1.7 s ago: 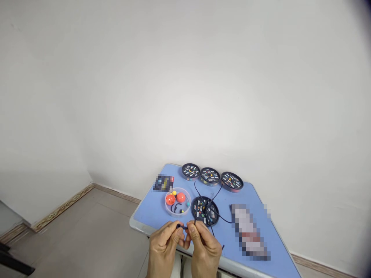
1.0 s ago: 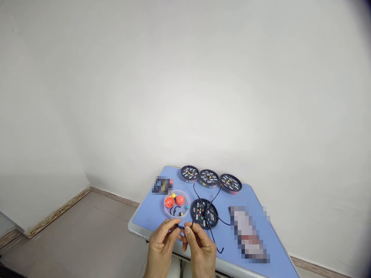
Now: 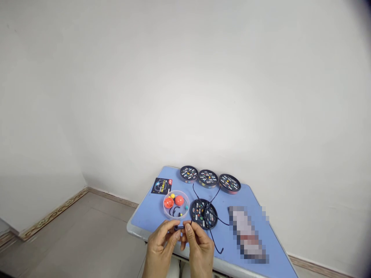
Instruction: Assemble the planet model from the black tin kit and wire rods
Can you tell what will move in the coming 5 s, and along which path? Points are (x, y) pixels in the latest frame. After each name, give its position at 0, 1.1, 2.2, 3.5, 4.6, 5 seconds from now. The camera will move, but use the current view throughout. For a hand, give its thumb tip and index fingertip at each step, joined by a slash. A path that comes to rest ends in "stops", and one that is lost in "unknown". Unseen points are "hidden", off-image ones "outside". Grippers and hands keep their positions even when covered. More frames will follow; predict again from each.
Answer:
bent black wire rod: (185, 226) (183, 225) (194, 222) (205, 202) (207, 207) hidden
left hand: (178, 231)/(180, 223) (176, 232)/(177, 224) (192, 223)/(196, 217) (206, 200)/(206, 203) (182, 214)/(185, 212) (162, 206)/(172, 202)
right hand: (186, 224)/(180, 228) (184, 223)/(177, 225) (195, 226)/(189, 225) (211, 202)/(208, 205) (216, 203)/(211, 205) (184, 228)/(180, 231)

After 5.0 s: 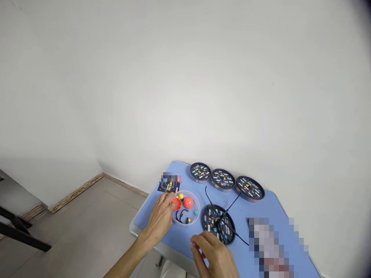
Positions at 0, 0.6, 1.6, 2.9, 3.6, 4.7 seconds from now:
bent black wire rod: (178, 215) hidden (184, 200) (178, 208) (180, 234) (207, 236)
small black connector piece: hidden hidden hidden (176, 201) (177, 216) (180, 237)
left hand: (168, 208)/(179, 204) (168, 207)/(177, 205) (181, 203)/(188, 194) (176, 204)/(179, 200) (179, 218)/(183, 219) (181, 245)/(184, 231)
right hand: (194, 244)/(188, 245) (181, 210)/(183, 206) (186, 198)/(182, 203) (180, 204)/(181, 213) (181, 230)/(184, 241) (204, 232)/(201, 231)

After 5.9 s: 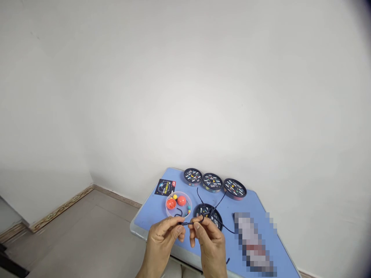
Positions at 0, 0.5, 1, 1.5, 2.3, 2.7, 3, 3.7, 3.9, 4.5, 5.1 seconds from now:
bent black wire rod: (195, 222) (205, 222) (199, 225) (200, 225) (199, 226) (197, 227) (196, 229) (198, 226) (194, 229) (220, 210) (216, 198)
small black connector piece: (181, 223) (181, 221) (185, 225) (187, 224) (187, 226) (188, 226) (188, 228) (189, 228) (185, 231) (213, 216) hidden
left hand: (183, 225)/(186, 221) (178, 222)/(182, 220) (184, 224)/(188, 223) (187, 225)/(189, 223) (187, 226)/(189, 224) (187, 227)/(191, 225) (187, 227)/(190, 226) (186, 229)/(191, 229) (185, 233)/(189, 230) (216, 220)/(219, 215) (198, 211)/(199, 207)
right hand: (195, 221)/(192, 223) (206, 223)/(202, 223) (200, 226)/(198, 225) (201, 226)/(198, 225) (201, 227)/(196, 225) (199, 228)/(194, 228) (196, 227)/(191, 235) (198, 225)/(193, 230) (196, 225)/(191, 231) (217, 209)/(216, 217) (213, 200)/(215, 204)

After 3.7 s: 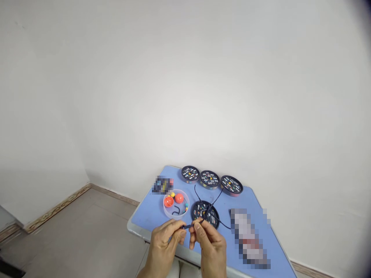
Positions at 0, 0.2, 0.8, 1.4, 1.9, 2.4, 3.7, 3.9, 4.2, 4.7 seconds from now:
bent black wire rod: (194, 224) (190, 227) (216, 208) (212, 196) (211, 197) (210, 198) (209, 201) stops
small black connector piece: (185, 226) (182, 230) (210, 214) hidden hidden hidden hidden hidden hidden hidden
left hand: (183, 228)/(187, 227) (181, 231)/(186, 229) (213, 217)/(215, 213) (195, 210)/(196, 205) (199, 215)/(198, 204) (202, 211)/(201, 199) (207, 209)/(207, 203) (178, 195)/(182, 194) (170, 208)/(170, 196) (168, 198)/(169, 205)
right hand: (194, 224)/(189, 229) (193, 224)/(188, 230) (213, 207)/(212, 215) (209, 198)/(212, 202) (208, 199)/(212, 206) (208, 203)/(210, 205) (210, 204)/(214, 212) (216, 200)/(215, 206) (191, 229)/(189, 233) (181, 205)/(177, 208)

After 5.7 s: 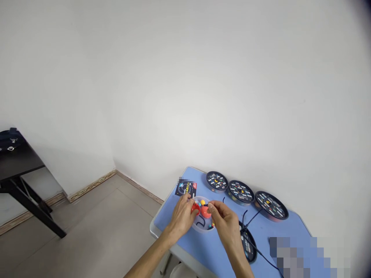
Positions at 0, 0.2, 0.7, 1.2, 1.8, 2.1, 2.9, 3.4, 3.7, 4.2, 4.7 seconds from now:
short bent black wire rod: (203, 220) (203, 220) (203, 220) (201, 217) (208, 213) (219, 229) (238, 240) (245, 239) (244, 240) (242, 244) (245, 238)
small black connector piece: hidden (207, 204) (190, 202) (190, 207) (193, 209) (215, 227) (231, 233) (227, 232) (225, 237) (239, 246) (234, 244)
left hand: (195, 208)/(198, 206) (197, 207)/(203, 200) (190, 203)/(193, 203) (190, 205)/(192, 206) (195, 208)/(196, 208) (219, 233)/(223, 232) (234, 236)/(242, 252) (235, 238)/(233, 229) (223, 232)/(229, 235) (242, 250)/(240, 246) (244, 251)/(241, 242)
right hand: (209, 201)/(207, 206) (208, 200)/(209, 213) (206, 211)/(204, 222) (208, 213)/(202, 214) (210, 215)/(210, 222) (217, 235)/(221, 241) (244, 243)/(238, 234) (252, 242)/(244, 237) (251, 243)/(243, 235) (248, 246)/(241, 238) (246, 242)/(237, 240)

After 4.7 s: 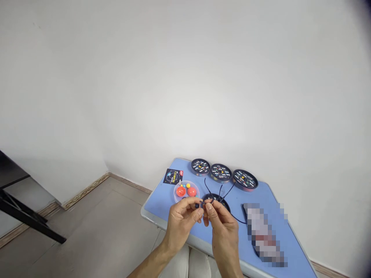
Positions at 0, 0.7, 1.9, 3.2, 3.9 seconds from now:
short bent black wire rod: (209, 201) (207, 209) (210, 217) (202, 218) (212, 213)
small black connector piece: (199, 205) (194, 207) (200, 217) (194, 218) (207, 214)
left hand: (204, 208)/(204, 203) (192, 206)/(197, 203) (200, 220)/(204, 216) (194, 220)/(196, 215) (210, 216)/(212, 211)
right hand: (208, 203)/(203, 204) (208, 210)/(203, 209) (213, 222)/(208, 228) (202, 216)/(198, 220) (213, 215)/(212, 223)

